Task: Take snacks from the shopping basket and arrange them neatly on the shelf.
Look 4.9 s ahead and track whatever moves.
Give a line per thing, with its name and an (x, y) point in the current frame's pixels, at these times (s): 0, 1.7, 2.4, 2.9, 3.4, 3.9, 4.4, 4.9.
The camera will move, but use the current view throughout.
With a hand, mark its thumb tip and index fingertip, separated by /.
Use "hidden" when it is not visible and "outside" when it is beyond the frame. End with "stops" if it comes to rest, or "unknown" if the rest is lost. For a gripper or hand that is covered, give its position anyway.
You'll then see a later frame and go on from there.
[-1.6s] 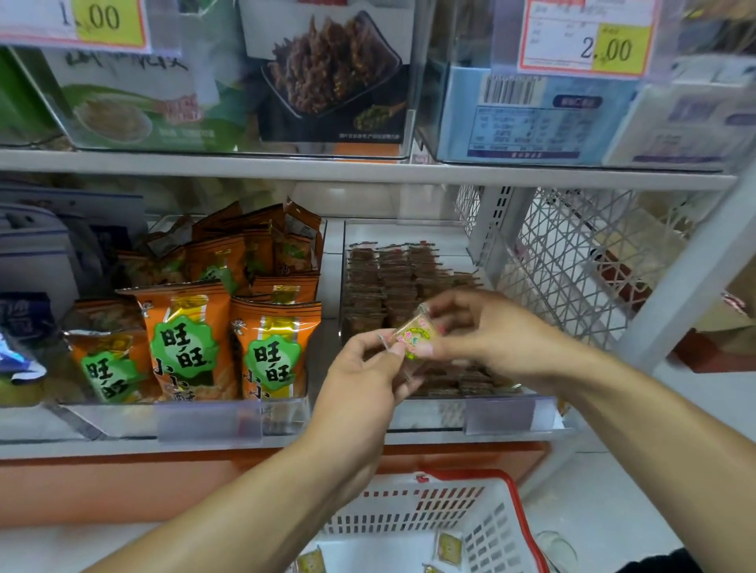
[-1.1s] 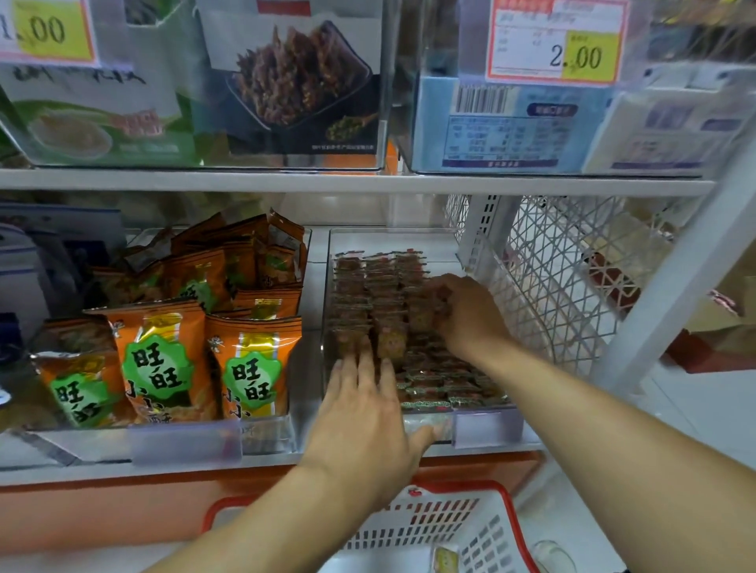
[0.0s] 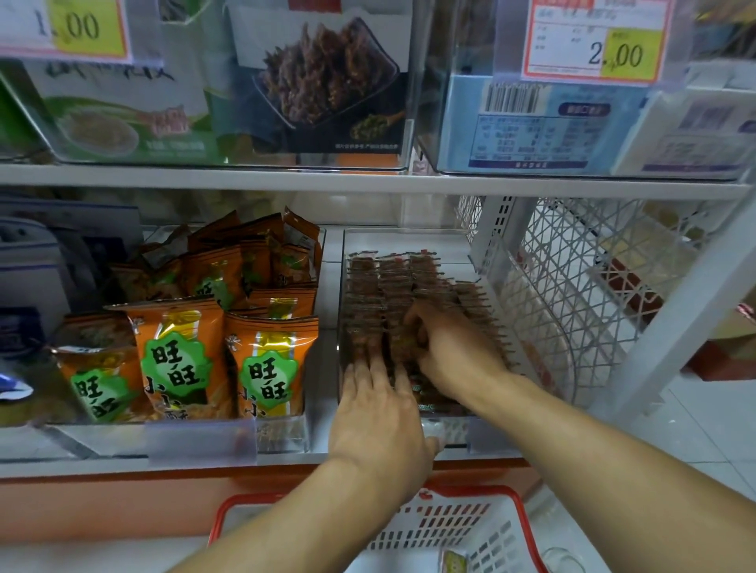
small bunch of yellow wrapped snacks: (454, 562) outside outside outside outside (430, 563) (506, 501) (502, 394)
handful of yellow wrapped snacks: hidden outside outside outside outside outside (412, 497) (424, 426)
left hand: (443, 427)/(395, 344) outside outside outside outside outside/(430, 571) (450, 551)/(465, 451) (431, 428)/(440, 415)
right hand: (414, 346)/(403, 326) outside outside/(435, 570) outside outside outside/(407, 524) (482, 505)/(441, 439) (510, 411)/(493, 365)

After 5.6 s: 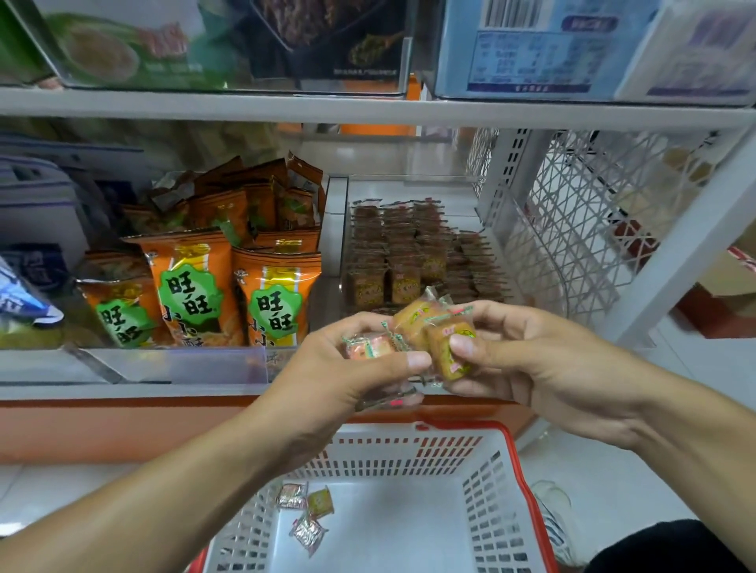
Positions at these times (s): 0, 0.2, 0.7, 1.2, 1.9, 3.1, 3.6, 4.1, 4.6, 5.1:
small bunch of yellow wrapped snacks: (450, 346) (453, 357) (461, 328) (467, 214) (463, 218) (463, 215) (458, 214) (449, 211) stops
handful of yellow wrapped snacks: (387, 352) (385, 358) (403, 354) (424, 309) (421, 312) (417, 318) (410, 293) (408, 313) (401, 313) (405, 330)
left hand: (428, 364)/(419, 336) (420, 357)/(413, 356) (445, 347)/(445, 334) (445, 284)/(441, 282) (441, 287)/(437, 281) (427, 290)/(430, 288) (399, 285)/(416, 263) (396, 283)/(396, 266) (372, 266)/(417, 290) (389, 271)/(428, 303)
right hand: (456, 354)/(431, 331) (455, 384)/(440, 298) (455, 366)/(434, 298) (450, 225)/(464, 216) (460, 233)/(466, 197) (467, 229)/(465, 204) (419, 220)/(431, 224) (427, 326)/(410, 307) (435, 319)/(441, 293) (430, 361)/(427, 315)

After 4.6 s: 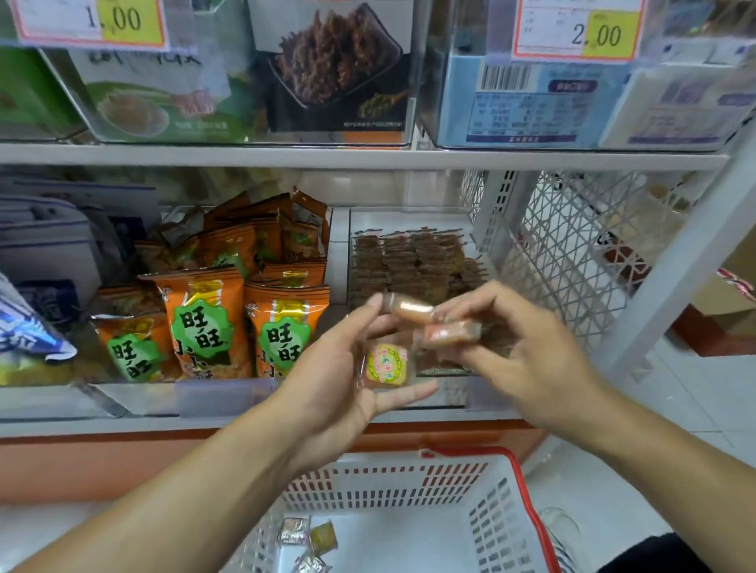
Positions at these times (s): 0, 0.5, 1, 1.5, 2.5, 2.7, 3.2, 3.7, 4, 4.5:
handful of yellow wrapped snacks: (408, 343) (413, 360) (425, 345) (422, 339) (414, 352) (417, 354) (482, 281) (461, 258) (454, 262) hidden
left hand: (380, 298)/(423, 321) (397, 303)/(433, 333) (403, 314)/(435, 319) (421, 360)/(432, 313) (388, 290)/(403, 278) (389, 300)/(439, 329) (459, 318)/(440, 292) (462, 370)/(449, 325) (461, 370)/(449, 325) (449, 382)/(451, 336)
right hand: (441, 349)/(446, 324) (440, 392)/(435, 345) (441, 347)/(441, 323) (442, 324)/(441, 323) (409, 386)/(405, 309) (404, 390)/(394, 308) (470, 300)/(472, 255) (458, 268)/(456, 233) (459, 270)/(446, 246) (471, 254)/(460, 230)

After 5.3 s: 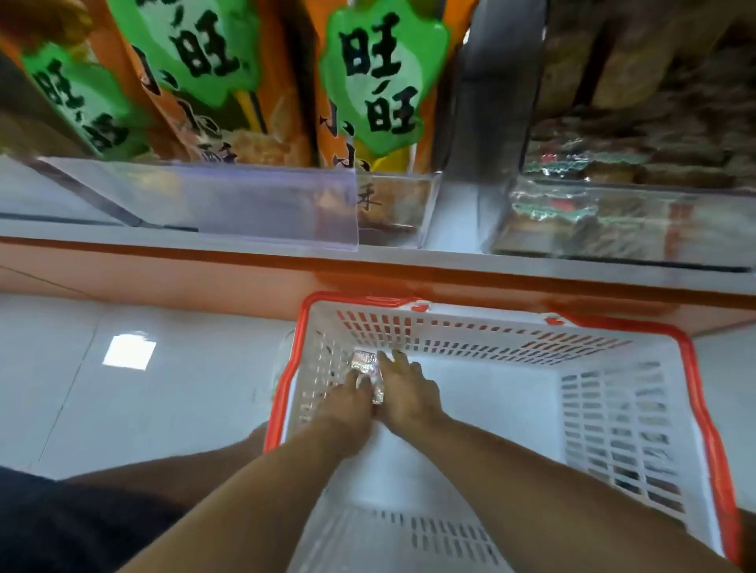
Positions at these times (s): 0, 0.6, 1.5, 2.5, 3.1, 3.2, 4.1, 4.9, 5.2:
small yellow wrapped snack: (422, 396) (428, 399) hidden outside outside outside hidden outside outside
small silver-backed snack packet: (364, 362) (402, 347) hidden outside (738, 81) (745, 84) outside outside outside
small silver-backed snack packet: (371, 388) (397, 390) hidden hidden hidden hidden hidden outside outside
left hand: (355, 411)/(364, 375) (391, 397)/(391, 382) unknown
right hand: (371, 402)/(382, 355) (418, 405)/(421, 378) unknown

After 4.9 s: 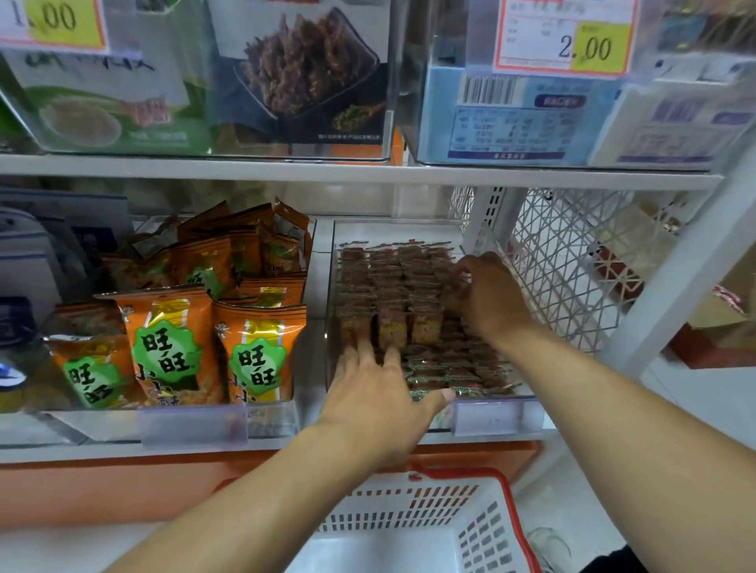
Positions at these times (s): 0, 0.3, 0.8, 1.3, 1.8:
right hand: (465, 300)/(450, 274) (461, 299)/(437, 272) (455, 299)/(434, 275) (390, 309)/(400, 276) (382, 335)/(390, 271)

